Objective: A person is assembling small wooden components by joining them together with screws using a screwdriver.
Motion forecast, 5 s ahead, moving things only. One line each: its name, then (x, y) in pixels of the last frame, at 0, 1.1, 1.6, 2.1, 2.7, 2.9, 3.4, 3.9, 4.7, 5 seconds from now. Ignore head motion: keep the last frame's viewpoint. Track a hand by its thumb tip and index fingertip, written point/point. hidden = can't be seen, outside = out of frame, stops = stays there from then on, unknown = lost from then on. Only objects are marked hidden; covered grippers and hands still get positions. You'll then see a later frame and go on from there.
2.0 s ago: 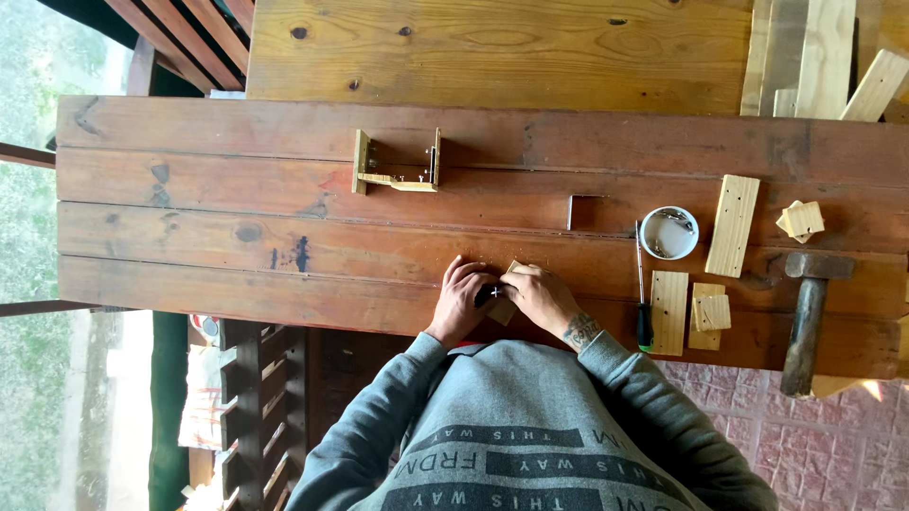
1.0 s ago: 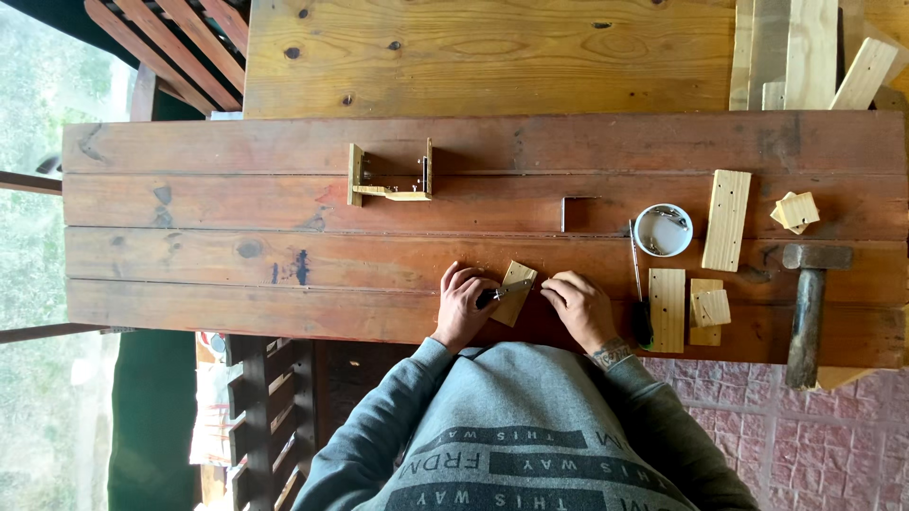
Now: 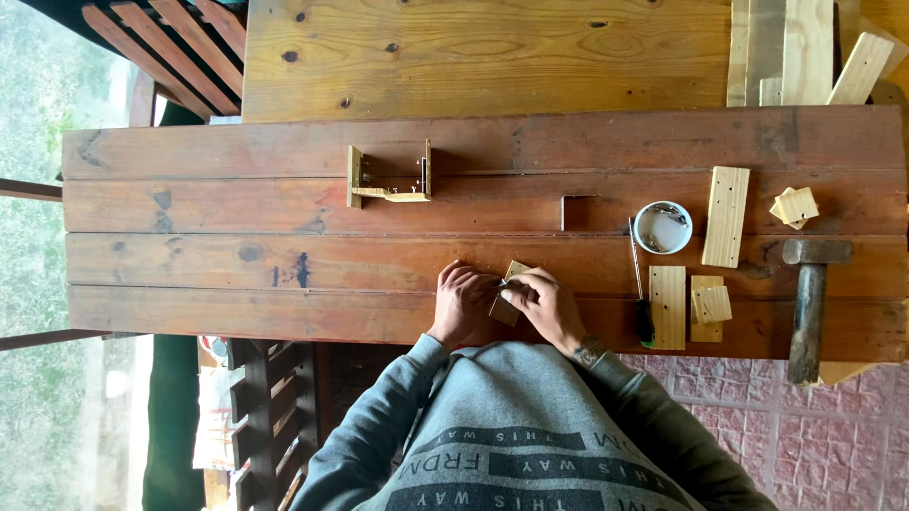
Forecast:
metal angle bracket: (500, 284) (508, 285) (524, 282) (525, 284) (532, 280) (522, 270) (534, 278) (572, 242) (564, 210) (562, 212)
left hand: (499, 292)/(497, 278) (506, 287)/(503, 277) (522, 290)/(515, 274) (525, 296)/(516, 284) (532, 291)/(524, 281) (521, 281)/(514, 273) (543, 270)/(536, 263) (560, 232)/(563, 223) (566, 242)/(567, 223) (564, 240)/(567, 222)
right hand: (504, 292)/(510, 281) (554, 292)/(564, 287) (527, 291)/(528, 286) (523, 287)/(520, 285) (528, 296)/(532, 297) (555, 295)/(565, 290) (566, 273)/(562, 257) (595, 229)/(591, 229) (572, 205)/(575, 194) (569, 203)/(569, 197)

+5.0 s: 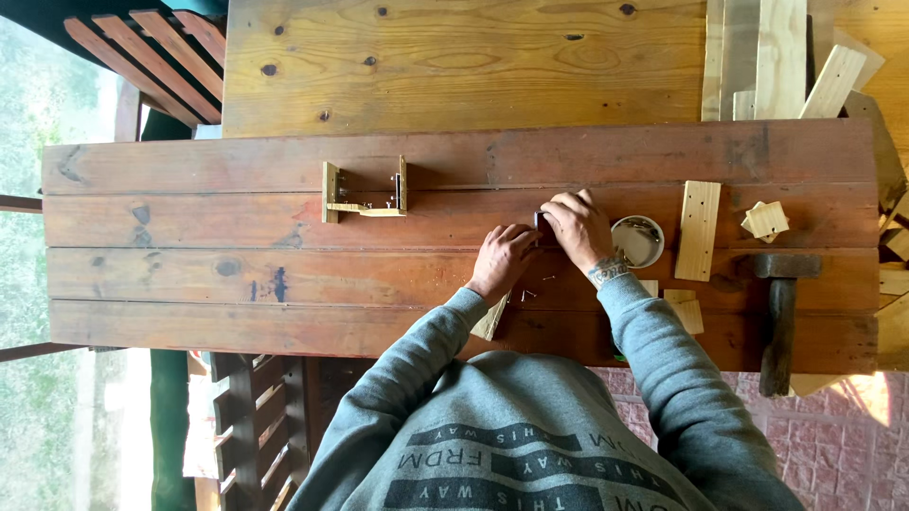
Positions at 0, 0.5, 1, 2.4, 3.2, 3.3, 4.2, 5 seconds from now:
left hand: (540, 251)/(543, 234) (505, 298)/(502, 271) (482, 354)/(500, 288) (492, 352)/(495, 292) stops
right hand: (544, 215)/(543, 209) (560, 281)/(559, 272) (550, 284)/(553, 282) (590, 281)/(589, 275) (536, 301)/(543, 301) (554, 293)/(556, 292) (528, 305)/(532, 294) (573, 279)/(580, 280)

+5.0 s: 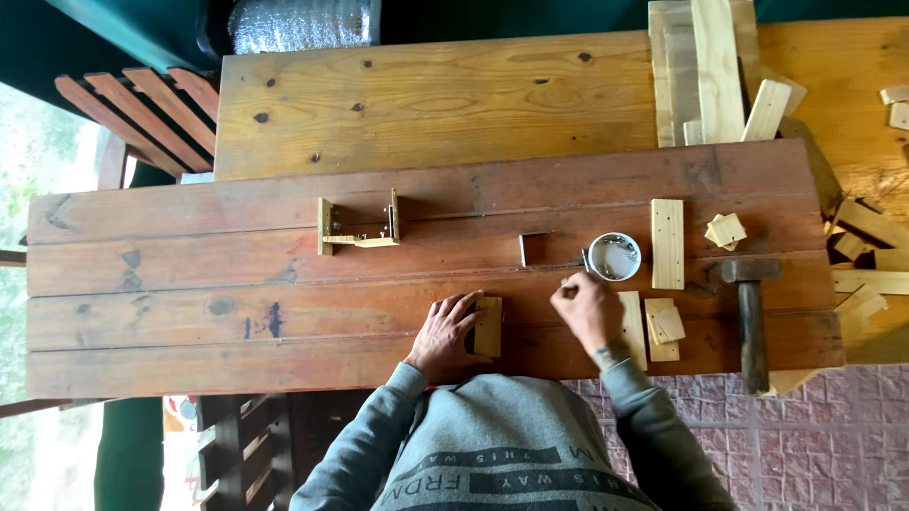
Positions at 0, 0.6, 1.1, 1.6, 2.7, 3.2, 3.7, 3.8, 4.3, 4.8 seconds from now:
small wooden block with holes: (487, 326) (488, 326) (486, 325) (487, 326) (514, 315) (615, 307) (626, 312) stops
left hand: (493, 365)/(489, 311) (493, 366)/(488, 311) (492, 364)/(486, 303) (493, 368)/(487, 305) (515, 346)/(514, 288) (521, 356)/(513, 295) stops
right hand: (562, 293)/(569, 294) (615, 270)/(624, 264) (504, 329)/(501, 315) (554, 296)/(548, 290) (507, 324)/(525, 302) (599, 322)/(626, 310) (615, 331)/(643, 321) stops

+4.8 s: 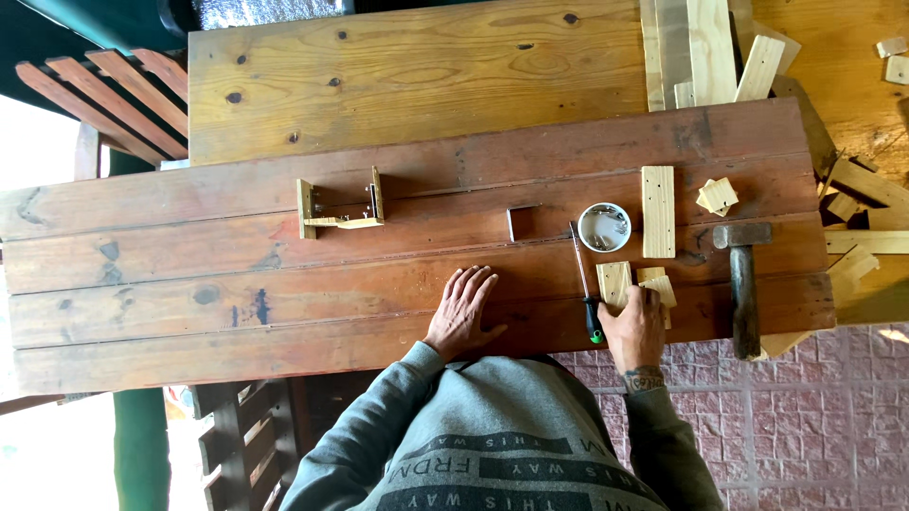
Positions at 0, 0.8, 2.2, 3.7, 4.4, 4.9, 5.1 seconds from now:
screwdriver with black and green handle: (585, 287) (569, 275) (569, 272) (569, 272) (581, 280) stops
L-shaped wooden assembly with bracket: (372, 204) (372, 204) (372, 214) (464, 276) stops
left hand: (507, 331)/(496, 276) (488, 314)/(480, 314) (352, 224)/(347, 228) (449, 298)/(442, 262) (459, 299)/(439, 253) (463, 300)/(438, 244) (463, 298)/(438, 244)
right hand: (601, 309)/(628, 293) (574, 293)/(580, 283) (373, 192)/(379, 177) (481, 289)/(484, 264) (574, 310)/(593, 293) (576, 308)/(589, 295) (576, 307)/(585, 295)

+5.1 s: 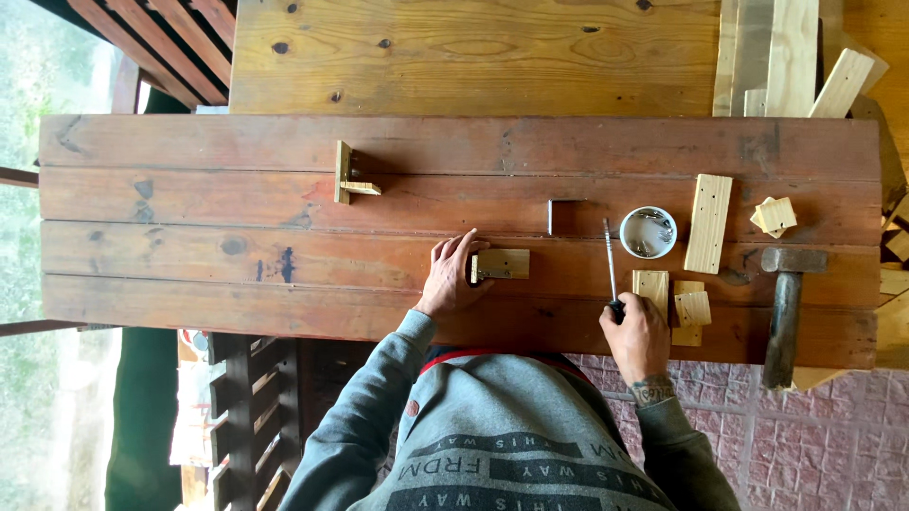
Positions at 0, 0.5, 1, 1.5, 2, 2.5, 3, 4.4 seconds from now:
screwdriver with black and green handle: (614, 280) (557, 301) (555, 301) (539, 294) (526, 282) (513, 275) stops
left hand: (493, 286)/(476, 228) (494, 284)/(483, 232) (497, 295)/(488, 231) (502, 286)/(504, 263) (503, 296)/(498, 275) (516, 276)/(501, 280) (507, 274)/(501, 272) (504, 274)/(500, 274)
right hand: (608, 311)/(620, 301) (579, 324)/(577, 305) (578, 321)/(578, 306) (562, 314)/(562, 302) (545, 300)/(546, 298) (515, 286)/(532, 286) (505, 285)/(521, 278) (513, 276)/(523, 274)

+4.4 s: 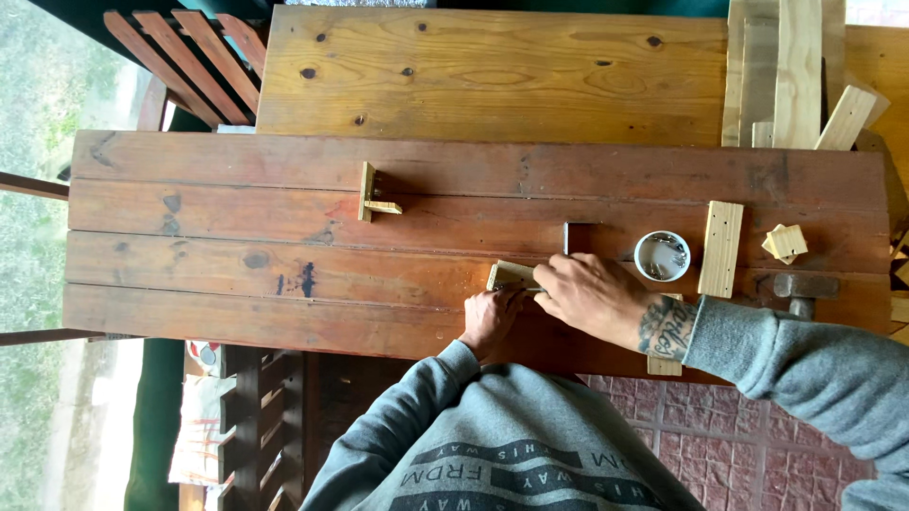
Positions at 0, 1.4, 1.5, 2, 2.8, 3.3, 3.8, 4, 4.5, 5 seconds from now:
left hand: (526, 292)/(521, 292) (528, 292)/(510, 300) stops
right hand: (542, 293)/(551, 291) (551, 297)/(552, 278) (553, 303)/(553, 282) (541, 299)/(544, 284) (532, 296)/(544, 273) (549, 285)/(540, 282) (534, 290)/(542, 274) (545, 289)/(539, 277) (544, 293)/(544, 292) (532, 293)/(536, 275)

